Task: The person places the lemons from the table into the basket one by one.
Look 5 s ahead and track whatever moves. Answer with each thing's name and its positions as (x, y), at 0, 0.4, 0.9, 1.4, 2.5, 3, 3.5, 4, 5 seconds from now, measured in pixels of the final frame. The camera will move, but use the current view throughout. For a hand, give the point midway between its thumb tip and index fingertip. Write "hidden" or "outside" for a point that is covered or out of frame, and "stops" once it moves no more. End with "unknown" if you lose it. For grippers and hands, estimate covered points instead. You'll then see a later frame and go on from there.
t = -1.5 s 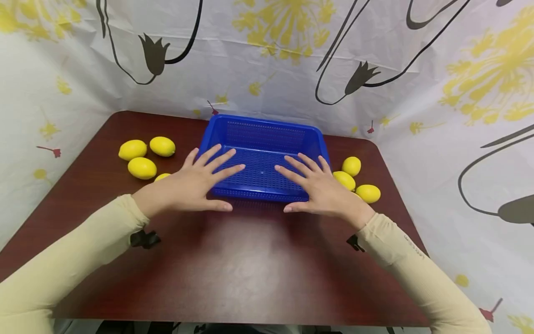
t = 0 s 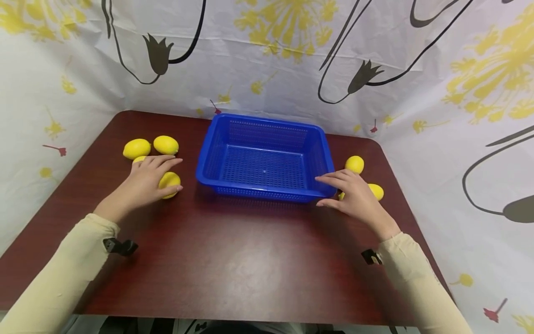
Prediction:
yellow lemon: (169, 184) (169, 184) (169, 184) (170, 184) (172, 183) (173, 173) (177, 154) (188, 136) (223, 124)
left hand: (185, 174) (181, 177) (178, 181) (180, 183) (178, 183) (179, 173) (185, 155) (195, 138) (231, 127)

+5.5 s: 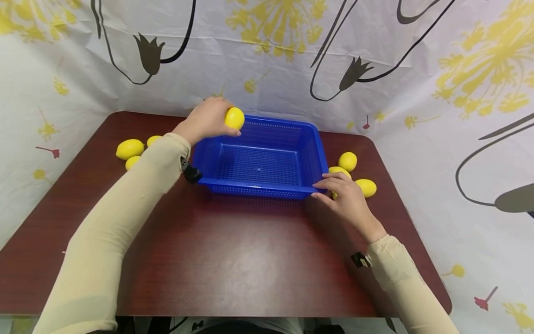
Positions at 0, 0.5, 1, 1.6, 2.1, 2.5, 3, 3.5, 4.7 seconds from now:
yellow lemon: (234, 119) (250, 118) (265, 117) (278, 118) (286, 123) (289, 126) (293, 136) (295, 143) (296, 150)
left hand: (243, 123) (258, 124) (273, 120) (287, 121) (294, 126) (297, 131) (300, 140) (300, 147) (301, 153)

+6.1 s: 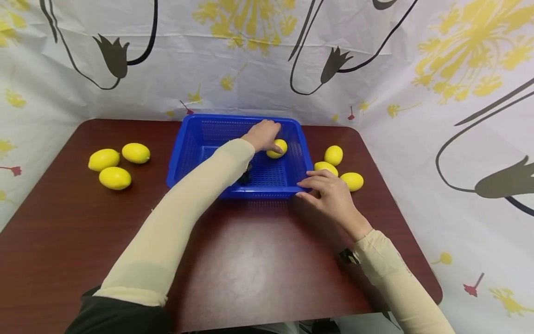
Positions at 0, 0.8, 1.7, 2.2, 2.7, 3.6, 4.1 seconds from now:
left hand: (286, 142) (281, 122) (251, 115) (226, 112) (203, 115) (160, 137) (141, 155)

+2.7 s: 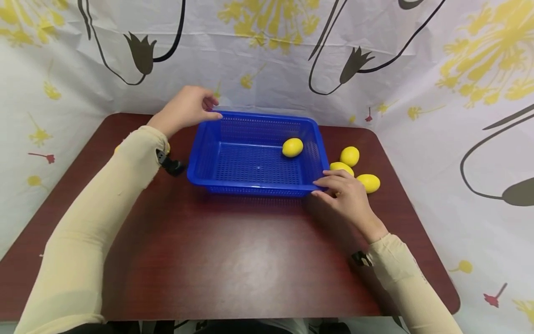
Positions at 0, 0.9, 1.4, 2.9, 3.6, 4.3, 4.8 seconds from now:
yellow lemon: (139, 170) (139, 170) (139, 170) (145, 169) (153, 167) (159, 165) (158, 147)
left hand: (224, 112) (182, 133) (164, 149) (150, 173) (160, 172) (164, 168) (163, 150)

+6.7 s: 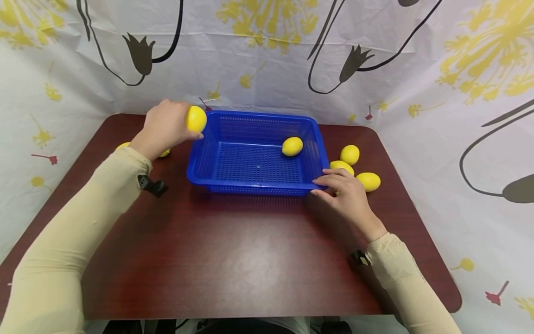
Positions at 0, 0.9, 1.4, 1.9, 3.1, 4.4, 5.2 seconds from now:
yellow lemon: (195, 120) (224, 116) (238, 116) (254, 121) (272, 123) (279, 139) (279, 145)
left hand: (202, 125) (230, 121) (242, 123) (258, 129) (276, 131) (285, 140) (285, 145)

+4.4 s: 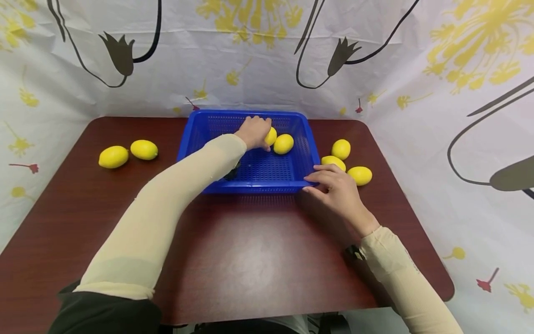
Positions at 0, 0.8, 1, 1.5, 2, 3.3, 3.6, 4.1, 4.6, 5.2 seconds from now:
left hand: (274, 137) (275, 143) (275, 143) (275, 143) (274, 139) (245, 119) (232, 112) (212, 112) (198, 114) (171, 120)

